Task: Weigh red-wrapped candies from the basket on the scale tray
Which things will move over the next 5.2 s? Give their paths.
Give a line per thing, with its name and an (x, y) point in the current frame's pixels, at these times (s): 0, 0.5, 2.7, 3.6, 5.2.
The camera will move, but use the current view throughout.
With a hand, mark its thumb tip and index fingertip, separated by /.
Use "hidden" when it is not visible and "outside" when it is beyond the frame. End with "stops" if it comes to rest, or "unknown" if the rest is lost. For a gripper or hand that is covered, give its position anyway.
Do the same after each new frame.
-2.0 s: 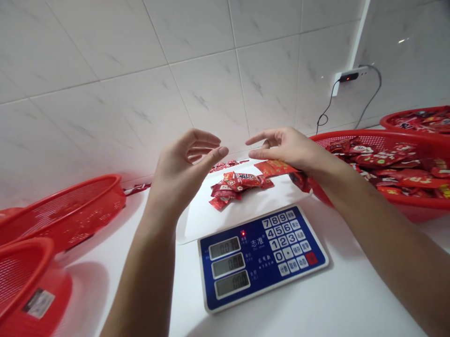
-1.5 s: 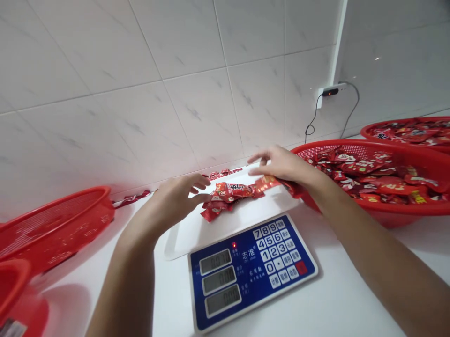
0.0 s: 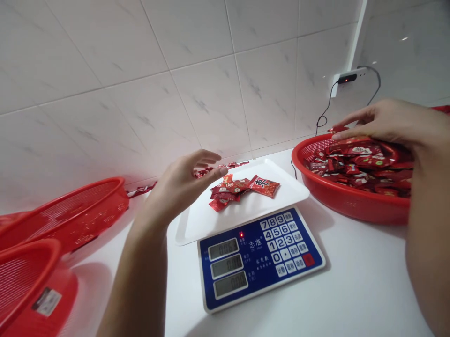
small pile of red candies: (229, 191) (241, 187) hidden hidden hidden
few red and orange candy packets: (355, 141) (298, 188) (279, 180) hidden hidden
small dark red and silver candy: hidden hidden hidden (227, 183) (215, 189)
left hand: (230, 169)/(222, 162) (258, 193)/(245, 168) (268, 214)/(259, 172) (225, 180)/(222, 192) (204, 158)/(204, 166)
right hand: (330, 136)/(335, 131) (279, 186)/(276, 185) (283, 83)/(269, 93) (271, 109)/(264, 108) (336, 153)/(338, 153)

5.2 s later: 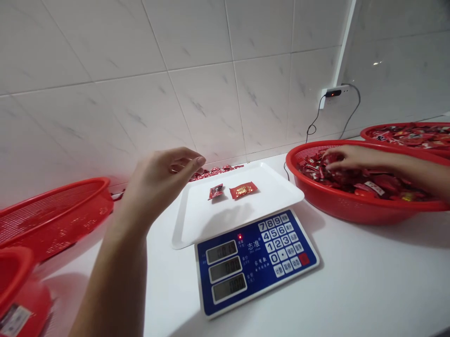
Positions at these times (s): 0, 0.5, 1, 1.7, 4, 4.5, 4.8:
dark red candy with white lettering: hidden (228, 160) (215, 203) stops
red candy with white and yellow print: hidden (234, 136) (246, 136) (228, 153) (238, 202) stops
small dark red candy: hidden (241, 135) (261, 131) (246, 148) (215, 155) (213, 155) (210, 156)
left hand: (207, 159)/(206, 166) (246, 164)/(240, 162) (214, 183)/(213, 189) (240, 168)/(242, 171) (216, 154)/(212, 149) (215, 154)/(216, 142) (211, 155)/(213, 147)
right hand: (326, 159)/(328, 159) (222, 134)/(229, 139) (240, 135)/(243, 148) (221, 158)/(231, 177) (335, 176)/(329, 164) (346, 167)/(342, 166) (343, 164)/(349, 166)

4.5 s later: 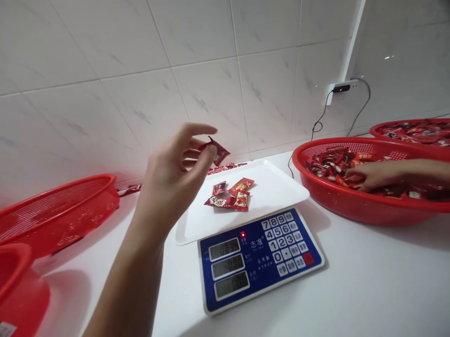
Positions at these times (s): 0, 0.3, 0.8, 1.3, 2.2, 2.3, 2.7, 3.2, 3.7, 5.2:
small dark red candy: (216, 152) (213, 152) (212, 166) (218, 173) (205, 169) (204, 168) (198, 166) (192, 163) (194, 163) (186, 159)
large red candy packet: hidden hidden (255, 162) (232, 211) stops
maroon candy packet: hidden hidden (258, 136) (257, 142) (236, 160) (236, 164) (219, 159) (213, 156) (215, 158) (223, 195)
bright orange-red candy packet: hidden hidden (274, 130) (278, 132) (260, 149) (258, 152) (265, 147) (267, 142) (264, 148) (276, 139)
orange-red patterned candy packet: hidden hidden (273, 155) (268, 156) (253, 178) (252, 180) (249, 168) (240, 186) stops
left hand: (218, 151)/(219, 138) (214, 152)/(217, 143) (218, 165)/(222, 164) (243, 183)/(237, 174) (244, 173)/(242, 180) (238, 167)/(234, 176) (222, 161)/(217, 167) (217, 159)/(213, 161) (218, 159)/(215, 162) (212, 155)/(212, 158)
right hand: (354, 165)/(350, 165) (351, 162)/(357, 164) (251, 141)/(257, 144) (256, 134)/(261, 133) (231, 154)/(241, 157) (230, 158)/(239, 161) (244, 145)/(240, 148) (243, 142)/(236, 145) (240, 152)/(238, 155) (251, 144)/(252, 158)

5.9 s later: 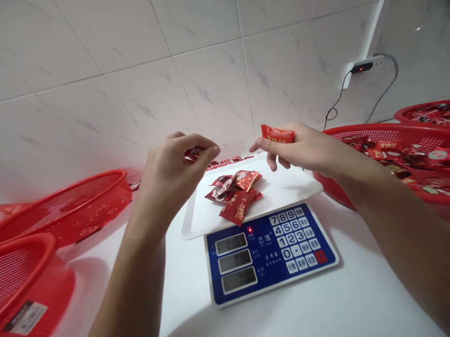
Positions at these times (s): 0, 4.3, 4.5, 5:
handful of red candies: hidden (341, 117) (291, 131) (268, 151)
red candy with round white logo: hidden (315, 136) (273, 148) (258, 167)
red candy with green dot: hidden (325, 122) (275, 132) (250, 147)
left hand: (216, 150)/(220, 151) (190, 188)/(189, 177) (253, 160)/(239, 150) (248, 162)/(247, 171)
right hand: (248, 143)/(253, 156) (346, 121)/(340, 111) (286, 134)/(287, 120) (257, 150)/(260, 141)

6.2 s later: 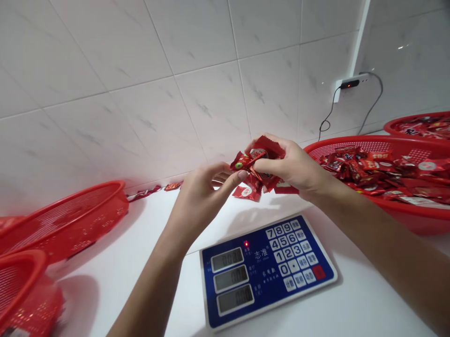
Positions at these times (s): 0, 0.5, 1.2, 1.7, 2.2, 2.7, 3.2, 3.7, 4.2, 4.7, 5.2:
handful of red candies: (262, 165) (265, 168) (276, 159) (277, 159) (276, 168) (273, 172) (275, 171) (273, 170) (265, 171) (267, 172) (266, 176)
red candy with green dot: (240, 164) (240, 168) (232, 206) (234, 206) (224, 185) (227, 187) (224, 205) stops
dark red candy with round emblem: (262, 151) (262, 153) (270, 145) (272, 145) (265, 154) (260, 162) (260, 160) (260, 158) (254, 155) (253, 159) (249, 166)
left hand: (251, 172)/(247, 181) (248, 176)/(245, 183) (215, 187)/(218, 187) (234, 203)/(235, 195) (230, 187)/(221, 179) (233, 187)/(231, 186) (216, 215)/(227, 200) (227, 203)/(229, 210) (247, 185)/(247, 174) (239, 194)/(241, 186) (220, 191)/(227, 191)
right hand: (251, 168)/(250, 156) (250, 170)/(249, 159) (259, 159)/(257, 149) (261, 156)/(258, 147) (255, 168)/(255, 162) (254, 176)/(253, 172) (255, 176)/(258, 171) (253, 172)/(252, 167) (243, 166)/(239, 160) (245, 169)/(246, 168) (245, 176)/(244, 176)

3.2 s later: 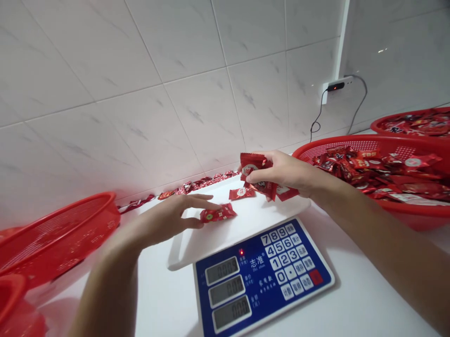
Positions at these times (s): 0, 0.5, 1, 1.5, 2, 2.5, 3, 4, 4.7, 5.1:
handful of red candies: (266, 177) (264, 176) (255, 178) (258, 178) (258, 182) (255, 198) (255, 189) (259, 189) (263, 181) (256, 195)
dark red candy with round emblem: (251, 167) (250, 164) (244, 162) (244, 165) (240, 173) (232, 193) (230, 194) (229, 188) (242, 192) hidden
left hand: (209, 224)/(221, 207) (221, 210)/(223, 218) (238, 193)/(239, 180) (231, 202)/(234, 193) (213, 198)/(220, 198) (228, 190)/(231, 188) (237, 194)/(231, 195) (234, 187)/(229, 193) (234, 187)/(231, 184) (247, 191)/(241, 193)
right hand: (246, 183)/(249, 177) (244, 180)/(243, 174) (233, 174)/(229, 167) (236, 176)/(237, 175) (237, 183)/(236, 183) (232, 201)/(226, 198) (235, 193)/(237, 196) (234, 190)/(243, 197) (234, 163)/(233, 168) (229, 162)/(228, 188)

